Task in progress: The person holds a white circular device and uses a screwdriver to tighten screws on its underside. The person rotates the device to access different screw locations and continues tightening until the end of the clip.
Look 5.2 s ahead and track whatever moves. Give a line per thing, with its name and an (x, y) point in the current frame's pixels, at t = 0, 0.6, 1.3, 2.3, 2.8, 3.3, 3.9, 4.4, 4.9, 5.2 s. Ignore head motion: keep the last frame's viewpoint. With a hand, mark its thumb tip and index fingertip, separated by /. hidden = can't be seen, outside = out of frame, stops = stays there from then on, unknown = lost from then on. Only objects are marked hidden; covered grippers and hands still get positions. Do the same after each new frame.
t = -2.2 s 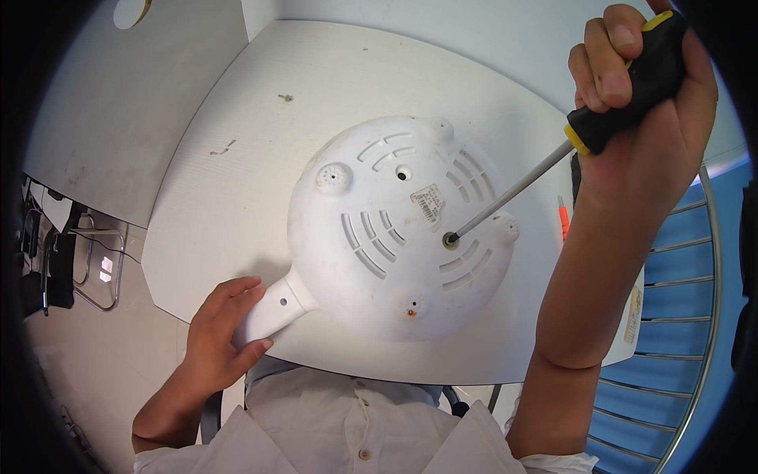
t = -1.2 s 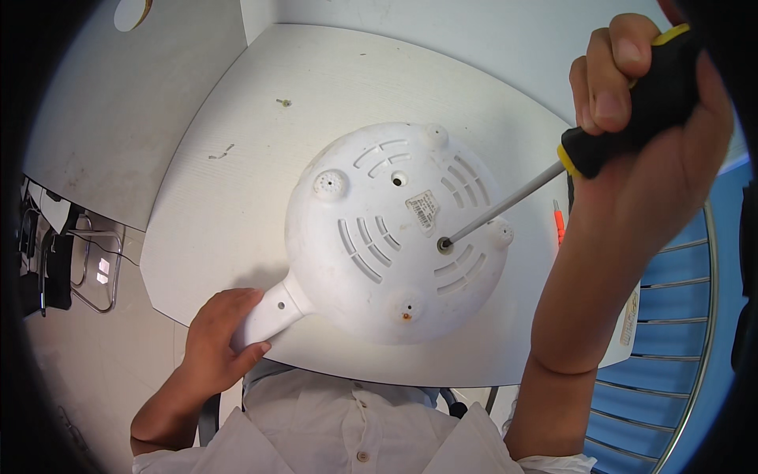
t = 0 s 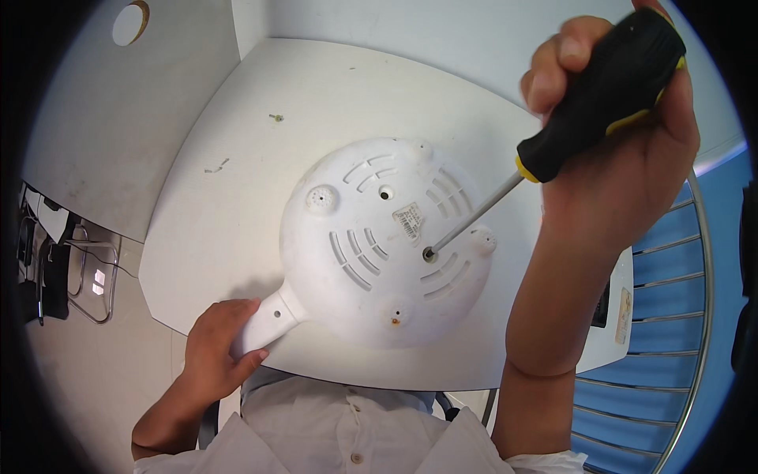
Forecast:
black and yellow screwdriver: (533, 162) (535, 185) (559, 224) (537, 210) (560, 210) (605, 204) (619, 195) (649, 205) (594, 255) (590, 276)
small metal screw: (430, 255) (440, 285) (450, 307) (431, 294) (454, 286) (468, 308) (502, 344) (507, 350) (487, 349) (493, 365)

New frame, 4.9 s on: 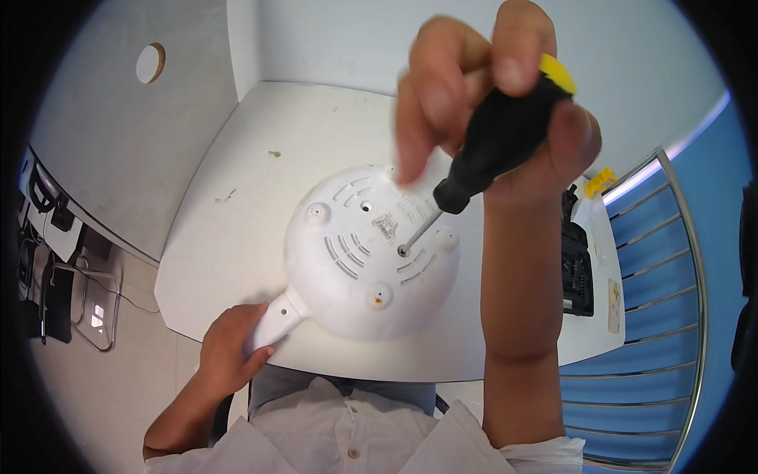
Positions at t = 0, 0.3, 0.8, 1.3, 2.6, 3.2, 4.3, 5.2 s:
black and yellow screwdriver: (454, 193) (439, 197) (448, 191) (477, 192) (466, 206) (449, 200) (455, 215) (524, 129)
right hand: (556, 91)/(481, 41) (568, 120)/(489, 56) (577, 102)/(532, 50) (642, 116)/(530, 38) (634, 88)/(539, 25) (596, 86)/(498, 34) (558, 67)/(500, 51) (469, 70)/(481, 52)

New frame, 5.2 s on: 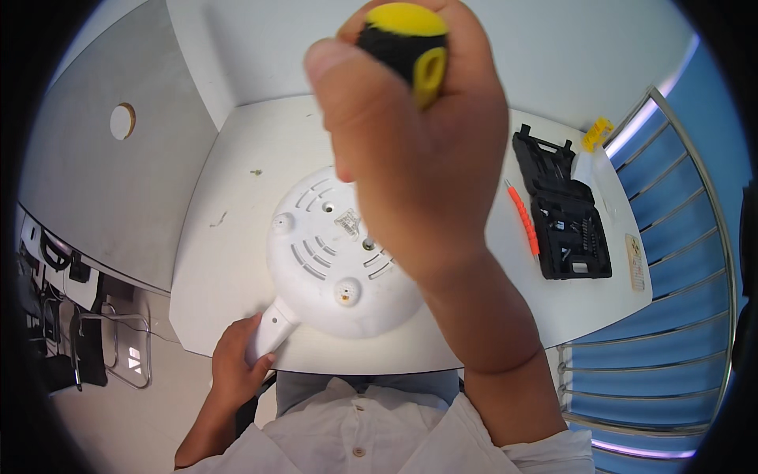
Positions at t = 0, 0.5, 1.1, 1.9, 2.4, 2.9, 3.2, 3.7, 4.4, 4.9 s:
black and yellow screwdriver: (397, 77) (409, 107) (387, 89) (495, 122) (533, 171) (517, 165) (519, 171) (553, 181) (554, 171) (534, 163)
small metal screw: (368, 245) (373, 243) (364, 245) (352, 247) stops
small metal screw: (256, 172) (256, 172) (256, 172) (256, 172) (255, 174) (262, 158) (308, 170) (341, 208) (355, 197) (343, 201)
left hand: (267, 357)/(255, 317) (269, 358)/(254, 316) (270, 358)/(255, 317) (271, 353)/(260, 311) (245, 180)/(248, 170) (262, 161)/(263, 161) (299, 178)/(302, 181) (323, 203)/(334, 219) (347, 190)/(353, 214) (339, 195)/(344, 216)
right hand: (287, 50)/(327, 24) (378, 130)/(323, 68) (296, 22)/(348, 27) (629, 20)/outside (665, 159)/(649, 94) (649, 147)/(635, 90) (663, 189)/(660, 133) (677, 195)/(675, 151) (669, 181)/(669, 135) (653, 163)/(647, 116)

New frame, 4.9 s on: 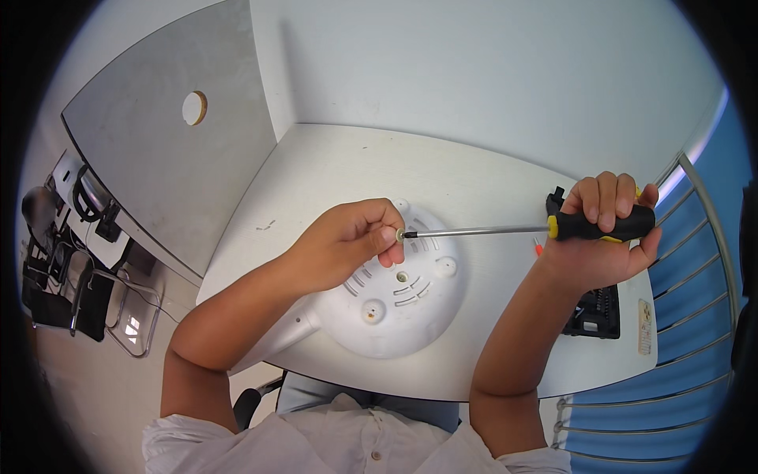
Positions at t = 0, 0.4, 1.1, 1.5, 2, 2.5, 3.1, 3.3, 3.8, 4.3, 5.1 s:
white electric pot with handle: (388, 282) (388, 282) (388, 282) (388, 282) (388, 282) (394, 283) (411, 265) (405, 257) (395, 269) (391, 276) (391, 279)
black and yellow screwdriver: (559, 226) (548, 210) (417, 157) (376, 152) (376, 159) (346, 164) (418, 157) (414, 155) (351, 203) (357, 208) (376, 211)
small metal screw: (399, 235) (390, 228) (373, 228) (367, 226) (357, 225) (349, 228) (393, 231) (383, 229) (350, 278) (340, 270) (355, 270)
left hand: (396, 229)/(397, 247) (388, 222)/(389, 238) (379, 243)/(380, 242) (376, 244)/(380, 239) (366, 234)/(377, 220) (270, 349)/(276, 326) (352, 389)/(368, 380) (387, 400)/(400, 399) (473, 408)/(493, 391) (352, 319)/(366, 240) (374, 327)/(355, 261)
right hand: (659, 232)/(656, 192) (650, 207)/(644, 165) (483, 53)/(439, 41) (424, 41)/(384, 36) (395, 57)/(375, 56) (330, 64)/(322, 65) (429, 59)/(423, 54) (429, 59)/(426, 53) (338, 79)/(330, 64) (397, 81)/(363, 87) (461, 76)/(388, 83)

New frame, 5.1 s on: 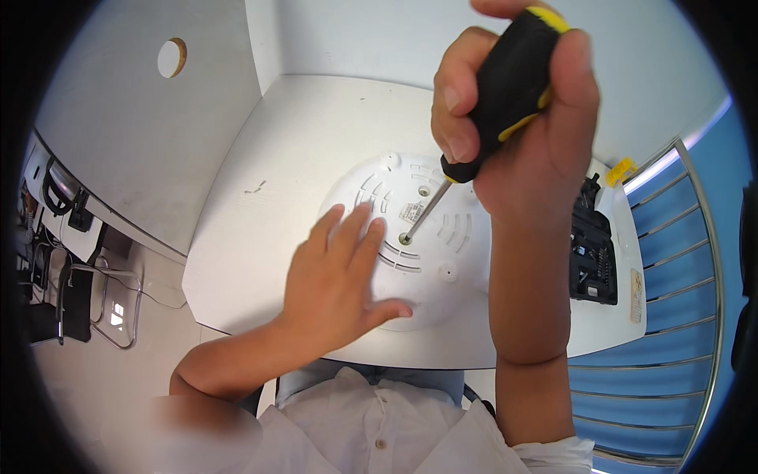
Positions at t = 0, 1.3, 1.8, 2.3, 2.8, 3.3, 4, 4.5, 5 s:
white electric pot with handle: (405, 242) (402, 249) (400, 252) (394, 250) (397, 246) (394, 253) stops
black and yellow screwdriver: (459, 167) (495, 179) (447, 127) (445, 160) (464, 149) (457, 135) (447, 135) (445, 135) (459, 145)
small metal screw: (405, 239) (405, 244) (405, 245) (395, 239) (394, 241) (394, 244) stops
left hand: (398, 299)/(376, 225) (393, 230)/(400, 223) (396, 227)/(408, 221) (403, 234)/(412, 230) (398, 222)/(411, 220) (403, 223)/(413, 224) stops
right hand: (594, 38)/(490, 15) (672, 135)/(590, 52) outside (597, 22)/outside (612, 31)/outside outside outside outside outside

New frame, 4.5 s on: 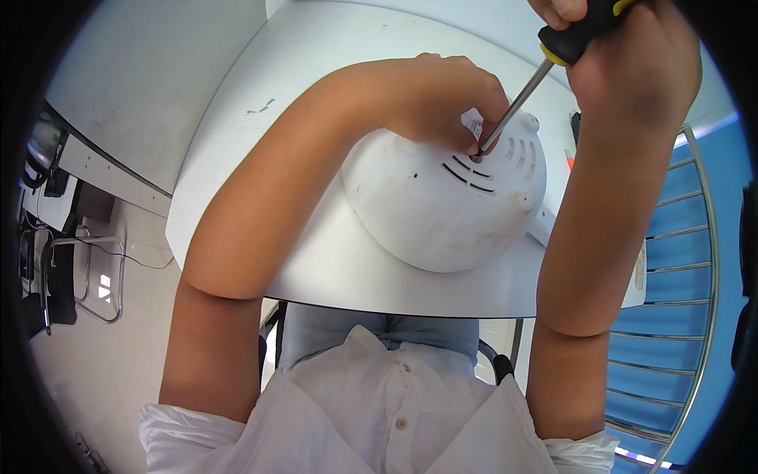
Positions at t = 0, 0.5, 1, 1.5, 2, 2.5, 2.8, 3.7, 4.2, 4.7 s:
black and yellow screwdriver: (561, 45) (577, 59) hidden hidden hidden (581, 75) (591, 90) (604, 90) (610, 95) (606, 87)

